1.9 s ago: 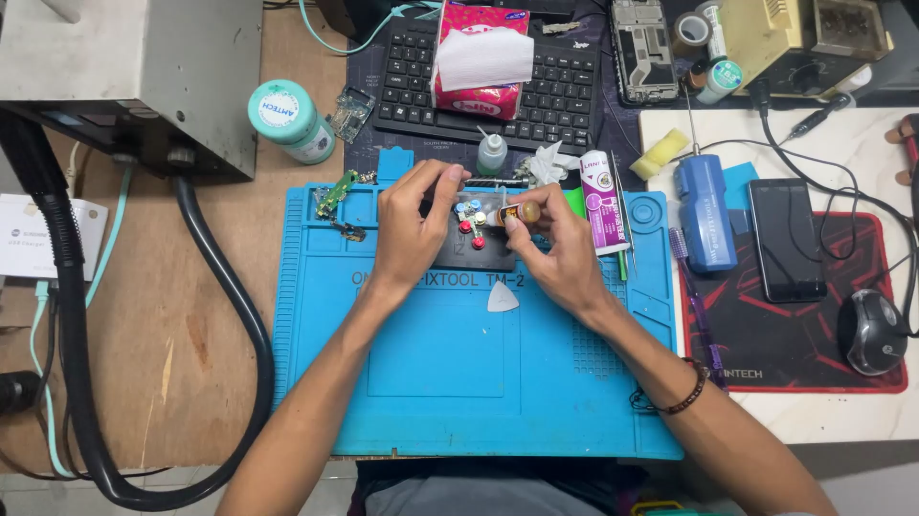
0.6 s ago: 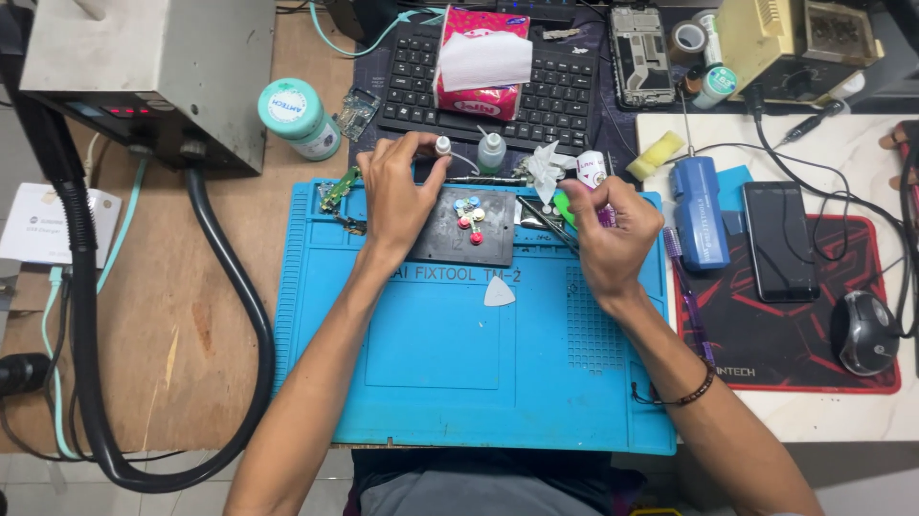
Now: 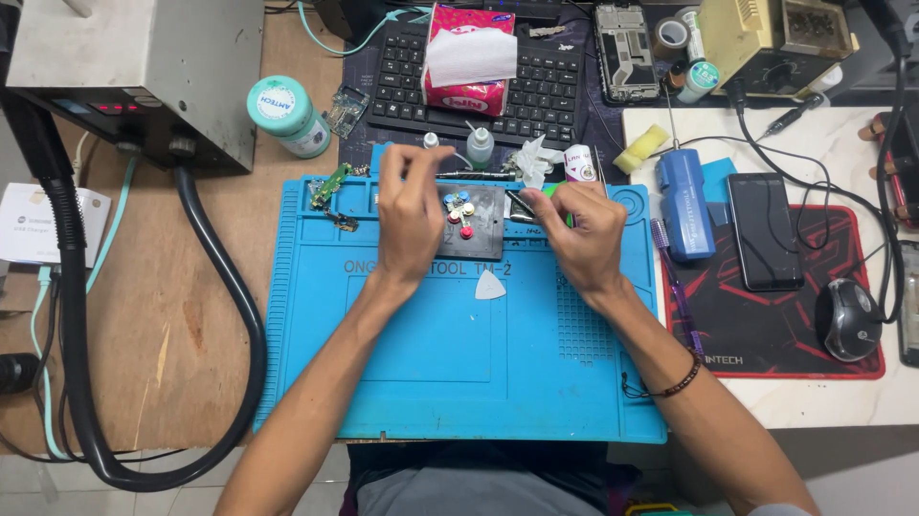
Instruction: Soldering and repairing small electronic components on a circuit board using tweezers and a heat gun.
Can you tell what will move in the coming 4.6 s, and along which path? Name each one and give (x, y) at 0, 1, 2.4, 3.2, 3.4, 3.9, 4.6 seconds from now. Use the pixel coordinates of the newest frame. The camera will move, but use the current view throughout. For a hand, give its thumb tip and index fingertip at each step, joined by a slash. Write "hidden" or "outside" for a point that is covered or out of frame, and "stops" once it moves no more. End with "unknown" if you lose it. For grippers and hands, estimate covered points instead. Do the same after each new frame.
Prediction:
dark circuit board holder with colored knobs: (465, 224) (440, 223) (447, 216) stops
tiny silver connector: hidden hidden (431, 186) (499, 220) (500, 219) (495, 209) (500, 211)
left hand: (427, 167)/(452, 154) (377, 196)/(378, 197) (426, 189)/(428, 188) (502, 227)/(506, 228) (503, 226)/(507, 226) (497, 215)/(497, 207) (499, 213)/(503, 206)
right hand: (530, 191)/(539, 224) (465, 256)/(467, 201) (485, 236)/(485, 197) (502, 227)/(505, 214) (505, 224)/(506, 216) (497, 215)/(497, 204) (506, 213)/(502, 215)

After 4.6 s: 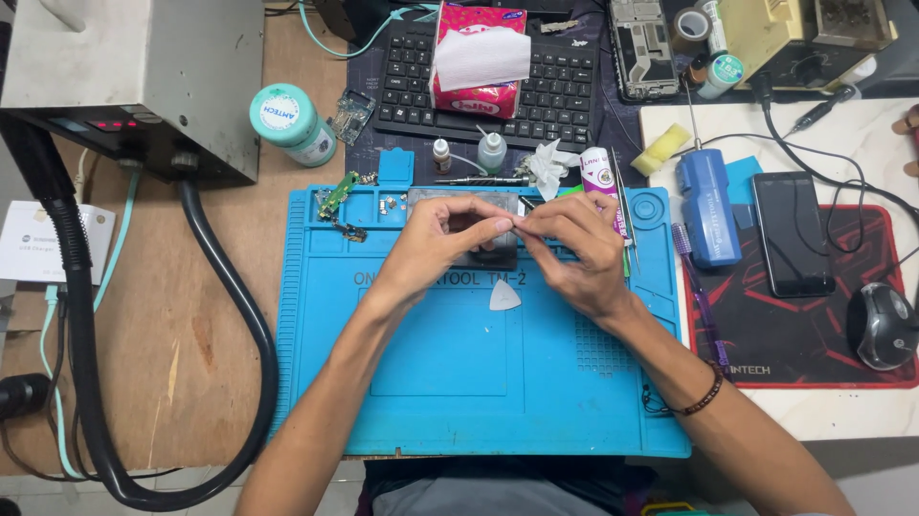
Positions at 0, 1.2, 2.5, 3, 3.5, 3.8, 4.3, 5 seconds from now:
metal tweezers: (528, 205) (545, 206) (512, 200) (509, 202) (508, 202) (516, 194) (514, 202) (492, 224)
tiny silver connector: (514, 222) (480, 189) (469, 180) (475, 185) (475, 191) (482, 179) (480, 190) (466, 213)
left hand: (513, 226)/(517, 217) (481, 195)/(481, 178) (469, 188)/(472, 161) (475, 191)/(478, 169) (478, 197)/(484, 174) (449, 203)/(450, 172) (456, 278)/(473, 178) (441, 260)/(432, 199)
right hand: (520, 224)/(516, 227) (548, 211)/(540, 200) (525, 208)/(507, 207) (525, 211)/(513, 194) (526, 210)/(517, 200) (535, 203)/(525, 193) (533, 207)/(522, 199) (512, 228)/(500, 221)

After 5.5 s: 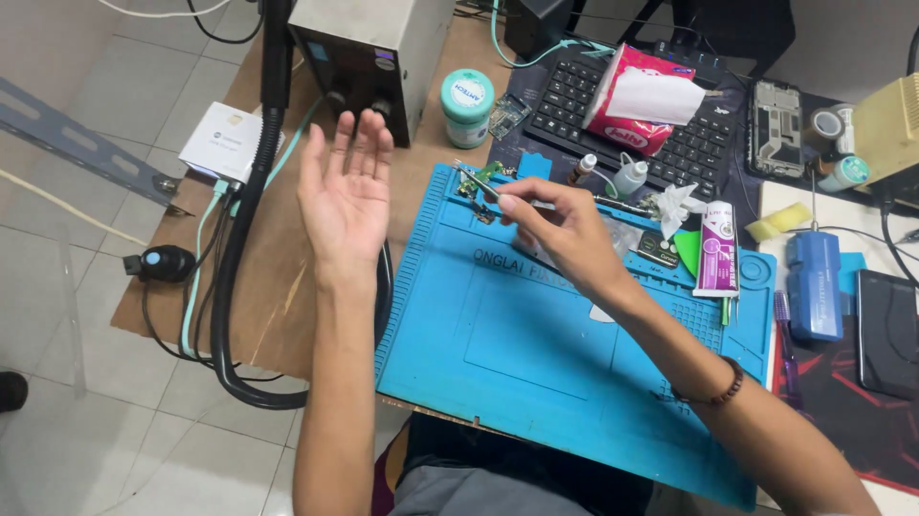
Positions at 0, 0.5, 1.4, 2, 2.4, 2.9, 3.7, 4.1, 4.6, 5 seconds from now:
metal tweezers: (485, 186) (401, 151) (411, 152) (530, 198) (635, 237) (641, 257) (631, 257) stops
tiny silver connector: (458, 165) (370, 131) (381, 133) (498, 184) (599, 223) (610, 245) stops
black heat gun with hose: (276, 60) (276, 60) (195, 65) (304, 136) (481, 133) (640, 143) (626, 157) (618, 154) (616, 152) (638, 163)
left hand: (314, 129)/(345, 118) (246, 107)/(289, 100) (174, 128)/(200, 98) (215, 195)/(222, 153) (373, 133)/(427, 85) (710, 115)/(642, 159) (689, 151)/(625, 192) (677, 139)/(622, 184) (678, 137)/(618, 178) (701, 159)/(633, 195)
right hand: (501, 203)/(489, 199) (421, 168)/(413, 175) (431, 168)/(424, 175) (549, 207)/(539, 213) (657, 247)/(636, 241) (661, 267)/(648, 267) (652, 268)/(636, 259) stops

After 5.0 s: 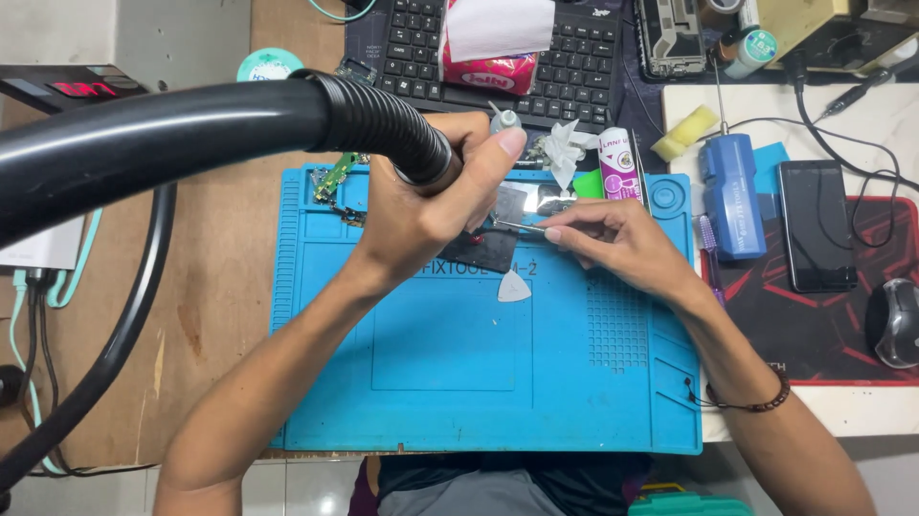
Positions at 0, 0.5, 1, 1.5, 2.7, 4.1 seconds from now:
black heat gun with hose: (435, 165) (445, 165) (438, 150) (425, 140) (444, 158) (451, 166)
left hand: (519, 137)/(450, 202) (535, 140)/(453, 191) (529, 129)/(447, 182) (517, 118)/(433, 179) (536, 138)/(448, 184) (545, 153)/(460, 190)

